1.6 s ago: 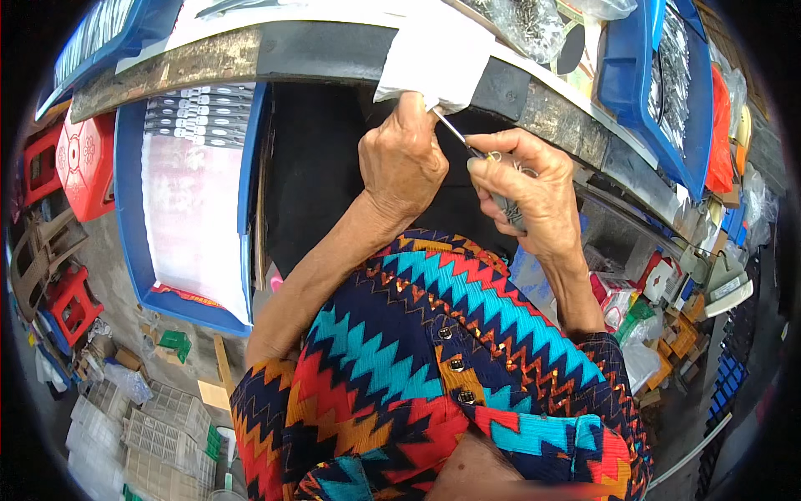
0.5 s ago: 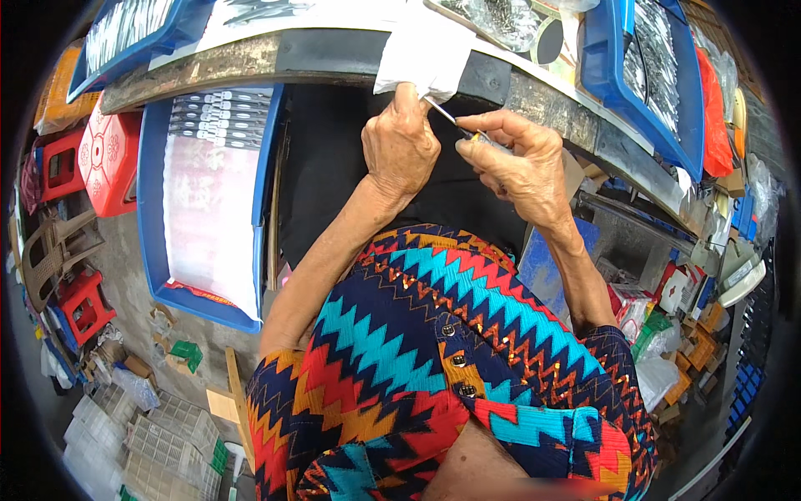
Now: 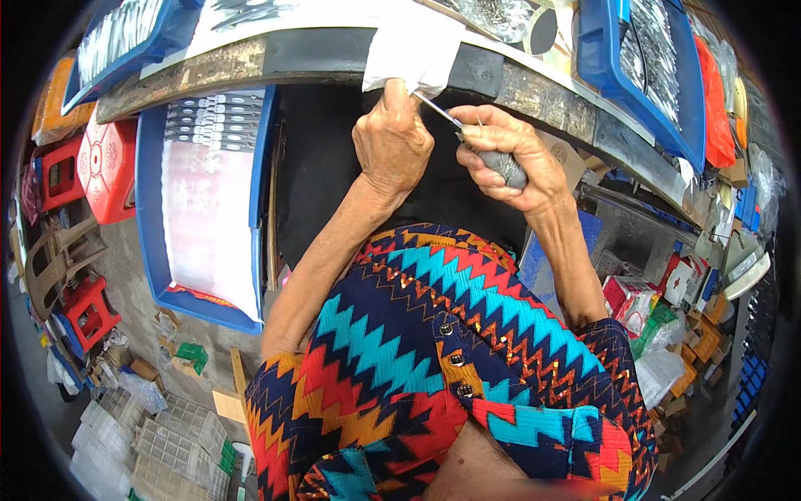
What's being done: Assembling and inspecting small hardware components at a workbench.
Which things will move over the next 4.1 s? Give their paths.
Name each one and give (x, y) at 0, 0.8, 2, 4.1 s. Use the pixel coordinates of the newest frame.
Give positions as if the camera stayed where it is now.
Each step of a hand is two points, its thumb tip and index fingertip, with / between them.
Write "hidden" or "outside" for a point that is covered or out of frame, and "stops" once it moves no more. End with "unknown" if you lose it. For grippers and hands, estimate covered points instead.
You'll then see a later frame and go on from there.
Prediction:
gray-handled screwdriver: (471, 138) (461, 126) (464, 131) (455, 152)
silver drawing compass with white top: (412, 90) (401, 89) (407, 94) (218, 169)
left hand: (415, 98)/(407, 98) (405, 96)/(395, 96) (411, 95)/(403, 100) (207, 156)/(202, 151)
right hand: (475, 130)/(454, 119) (457, 140)/(448, 116) (457, 142)/(450, 116) (451, 154)/(445, 143)

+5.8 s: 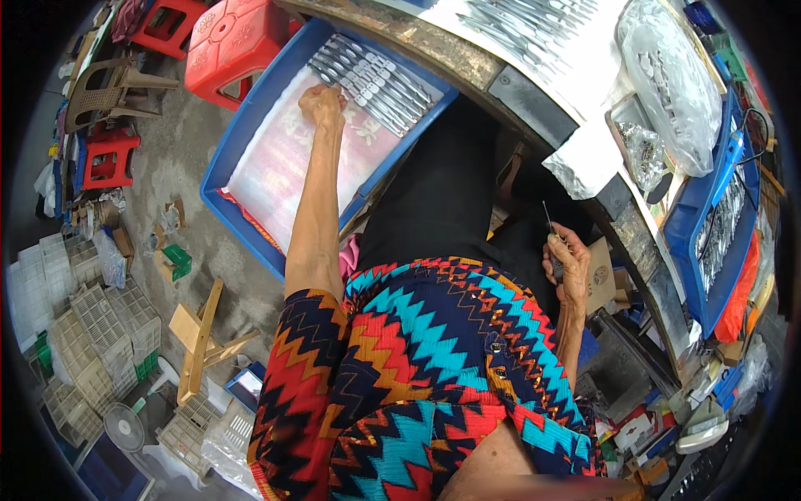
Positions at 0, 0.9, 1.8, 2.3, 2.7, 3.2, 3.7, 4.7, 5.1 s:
gray-handled screwdriver: hidden (555, 239) (550, 239) (548, 249) (552, 255) (579, 256) (581, 237) stops
silver drawing compass with white top: hidden hidden hidden (540, 55) (563, 158) (560, 184) (563, 183) (559, 184) (557, 185)
left hand: (337, 87)/(332, 88) (333, 95)/(324, 91) (522, 57)/(546, 58) (534, 44)/(559, 46) (563, 166)/(575, 151) (567, 187)/(565, 193) (569, 184)/(556, 199) (559, 187)/(560, 181) (554, 191)/(556, 184)

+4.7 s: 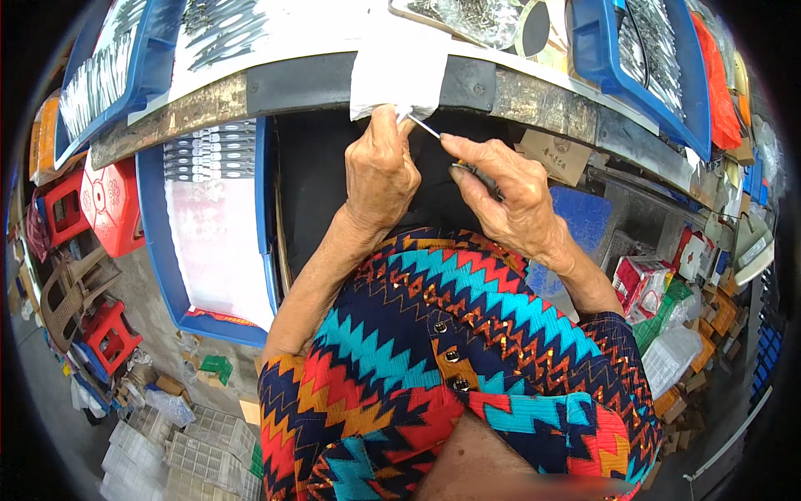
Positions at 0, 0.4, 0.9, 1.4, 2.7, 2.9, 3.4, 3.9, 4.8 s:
right hand: (462, 176)/(452, 143) (468, 167)/(450, 150) (457, 169)/(454, 142) (455, 174)/(448, 146) (449, 172)/(448, 143) (452, 167)/(444, 149) (447, 170)/(436, 141) (443, 173)/(435, 138) (461, 168)/(444, 137)

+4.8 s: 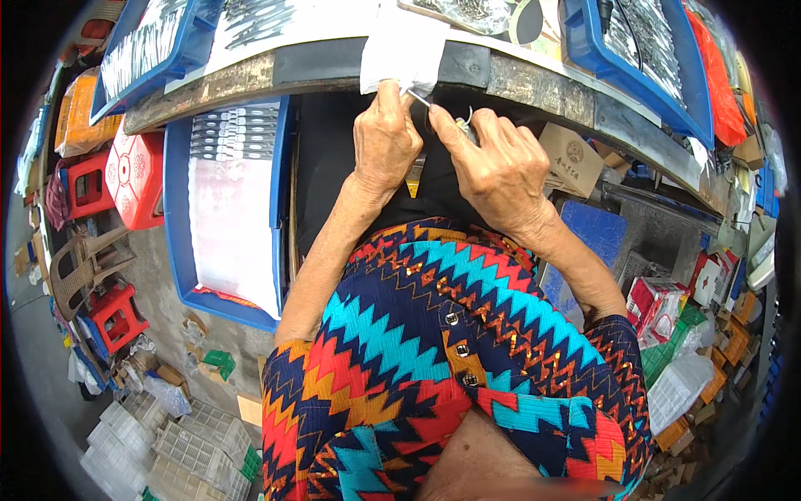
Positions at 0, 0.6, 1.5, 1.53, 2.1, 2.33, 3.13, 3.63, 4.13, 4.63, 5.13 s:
gray-handled screwdriver: (459, 124) (452, 134) (450, 128) (450, 128) (452, 129) (460, 133) (463, 169) (389, 155) (379, 157) stops
silver drawing compass with white top: (404, 93) (410, 96) (407, 89) (407, 89) (409, 94) (411, 94) (399, 106) (333, 169) (352, 172) (352, 172) (351, 179)
left hand: (406, 98)/(400, 90) (409, 104)/(403, 98) (412, 96)/(403, 91) (411, 96)/(403, 91) (407, 103)/(401, 88) (405, 103)/(401, 86) (404, 111)/(399, 96) (327, 140)/(339, 135) (340, 154)/(346, 146) (360, 179)/(360, 185) (355, 184)/(361, 194)
right hand: (460, 142)/(443, 111) (450, 145)/(439, 118) (447, 142)/(444, 114) (446, 141)/(444, 113) (449, 139)/(445, 124) (459, 127)/(445, 116) (468, 176)/(448, 167) (379, 185)/(387, 176) (370, 180)/(373, 168) stops

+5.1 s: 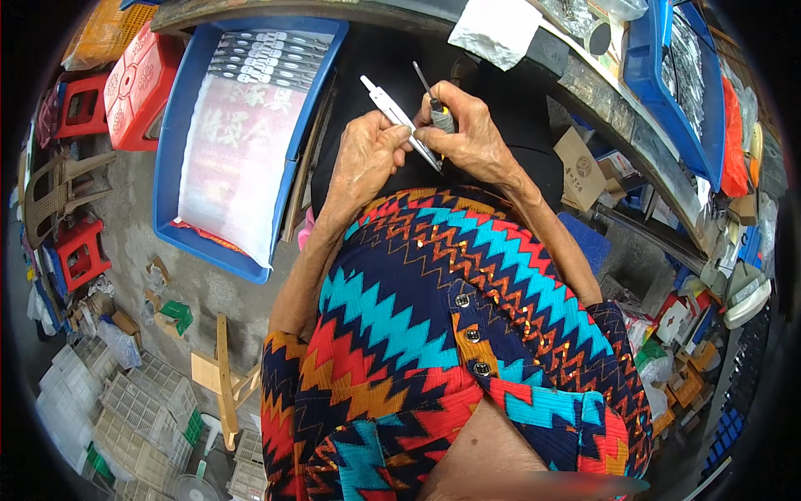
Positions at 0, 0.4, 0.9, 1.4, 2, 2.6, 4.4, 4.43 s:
gray-handled screwdriver: (437, 106) (432, 110) (431, 104) (422, 121) (429, 145) (430, 148) (419, 146) (419, 147)
silver drawing compass with white top: (402, 123) (399, 126) (396, 121) (359, 119) (380, 112) (387, 114) (378, 117) (378, 117)
left hand: (402, 130)/(404, 143) (399, 130)/(402, 145) (397, 125)/(397, 128) (361, 91)/(373, 90) (385, 115)/(384, 125) (389, 123)/(382, 121) (382, 123)/(373, 117) (383, 123)/(373, 117)
right hand: (424, 130)/(430, 119) (420, 133)/(426, 122) (415, 130)/(420, 119) (400, 134)/(396, 127) (427, 165)/(417, 127) (430, 165)/(421, 133) (419, 164)/(405, 137) (419, 163)/(405, 136)

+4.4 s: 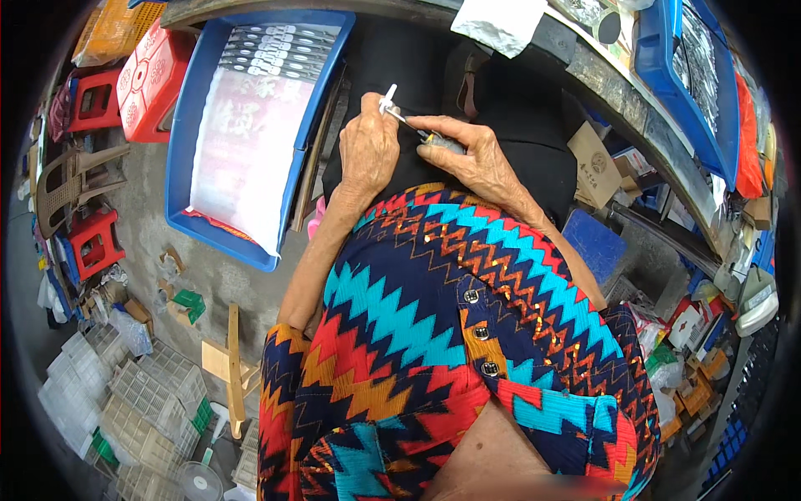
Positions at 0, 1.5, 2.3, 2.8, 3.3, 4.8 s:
gray-handled screwdriver: (425, 135) (438, 142) (450, 140) (448, 141) (448, 141) (437, 142)
silver drawing compass with white top: (386, 106) hidden (288, 100) (287, 87) (305, 86) hidden
right hand: (426, 152)/(412, 125) (425, 149)/(419, 129) (440, 151)/(435, 146) (441, 152)/(439, 147) (440, 153)/(440, 148) (428, 155)/(427, 152)

